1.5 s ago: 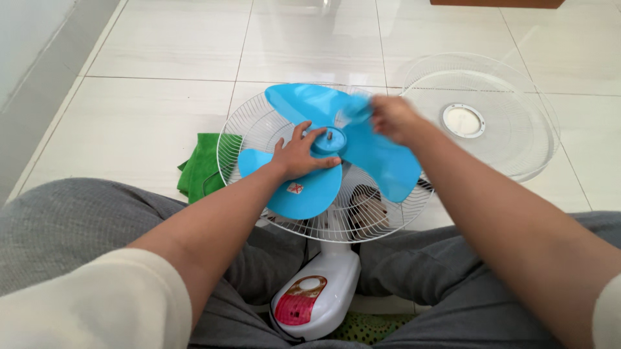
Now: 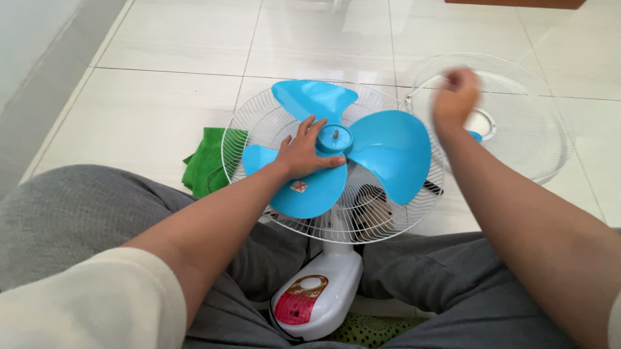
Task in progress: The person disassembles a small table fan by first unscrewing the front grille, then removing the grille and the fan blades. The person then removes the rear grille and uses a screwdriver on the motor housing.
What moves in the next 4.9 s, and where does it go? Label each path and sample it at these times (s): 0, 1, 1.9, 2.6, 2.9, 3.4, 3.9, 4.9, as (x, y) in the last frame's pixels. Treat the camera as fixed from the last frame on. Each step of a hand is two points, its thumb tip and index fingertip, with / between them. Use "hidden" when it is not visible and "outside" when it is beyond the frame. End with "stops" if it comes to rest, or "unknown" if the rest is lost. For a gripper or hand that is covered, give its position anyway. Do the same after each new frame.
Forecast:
blue three-blade fan propeller: (335, 140) (337, 138) (334, 136) (338, 141) (335, 138) (339, 138) (333, 136) (361, 92)
left hand: (342, 166)/(322, 120) (339, 155)/(311, 143) (335, 155)/(319, 139) (346, 159)/(338, 150) (346, 185)/(333, 177) (343, 164)/(314, 142) (348, 164)/(323, 149) (345, 172)/(318, 147)
right hand: (448, 88)/(445, 77) (345, 162)/(338, 117) (335, 161)/(334, 124) (335, 150)/(337, 123) (328, 162)/(342, 123) (330, 163)/(347, 124) (327, 160)/(343, 125) (347, 126)/(366, 73)

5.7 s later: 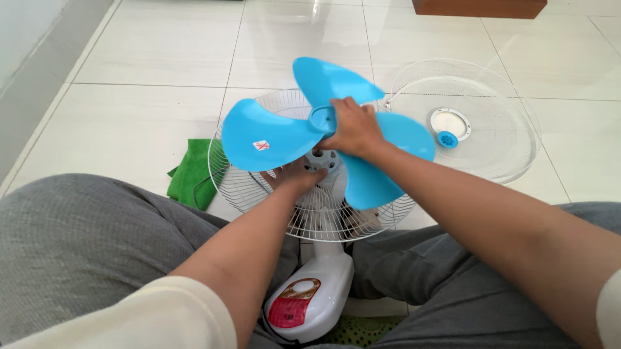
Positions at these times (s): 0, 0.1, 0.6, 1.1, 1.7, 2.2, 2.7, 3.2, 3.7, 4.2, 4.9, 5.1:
blue three-blade fan propeller: (326, 119) (333, 113) (440, 106) (449, 137) (458, 116) stops
left hand: (327, 172)/(300, 147) (327, 172)/(299, 147) (326, 171)/(300, 148) (325, 172)/(299, 147) (324, 173)/(299, 149) (326, 183)/(300, 151) (325, 191)/(293, 152) (325, 189)/(295, 150) (324, 190)/(304, 157) (323, 189)/(305, 161) (323, 190)/(303, 151) (323, 190)/(304, 152)
right hand: (318, 152)/(334, 102) (322, 144)/(343, 91) (424, 104)/(480, 98) (448, 129)/(474, 137) (442, 138)/(448, 139) (344, 134)/(345, 125) (304, 166)/(325, 145) (303, 159)/(326, 146) (306, 166)/(323, 150) (308, 167)/(320, 150) (310, 169)/(328, 150) (313, 167)/(328, 153)

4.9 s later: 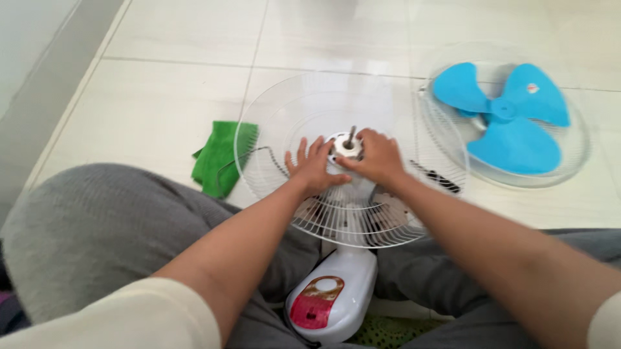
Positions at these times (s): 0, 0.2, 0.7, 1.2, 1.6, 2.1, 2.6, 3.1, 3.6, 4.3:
left hand: (350, 182)/(331, 140) (350, 182)/(331, 140) (350, 180)/(331, 141) (348, 176)/(332, 151) (351, 176)/(330, 140) (351, 176)/(335, 153) (351, 175)/(330, 142) (348, 172)/(336, 150) (351, 173)/(340, 153) (351, 172)/(333, 146)
right hand: (338, 159)/(358, 140) (341, 158)/(358, 143) (344, 159)/(353, 139) (353, 156)/(345, 135) (342, 157)/(357, 139) (356, 157)/(353, 123) (360, 155)/(365, 150) (354, 158)/(366, 141) stops

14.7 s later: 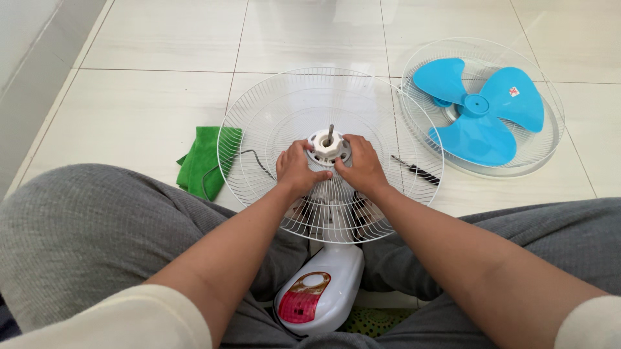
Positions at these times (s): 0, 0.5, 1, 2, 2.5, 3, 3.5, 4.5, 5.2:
white plastic lock nut: (328, 143) (329, 143) (330, 143) (333, 141) (327, 141) (382, 95) (404, 103) (446, 117) hidden
white wire rear grille: (328, 149) (328, 149) (328, 149) (328, 149) (328, 149) (328, 149) (328, 149) (324, 147) (327, 127)
left hand: (332, 176)/(308, 147) (334, 175)/(308, 142) (332, 177)/(307, 146) (333, 176)/(318, 148) (331, 178)/(311, 151) (331, 178)/(312, 148) (330, 178)/(313, 150) (320, 160)/(301, 141) (211, 113)/(208, 117)
right hand: (338, 160)/(345, 137) (338, 160)/(345, 137) (339, 161)/(346, 137) (337, 160)/(346, 134) (314, 154)/(336, 135) (366, 98)/(390, 85) (448, 146)/(457, 159) (412, 132)/(413, 137) (431, 116)/(421, 120)

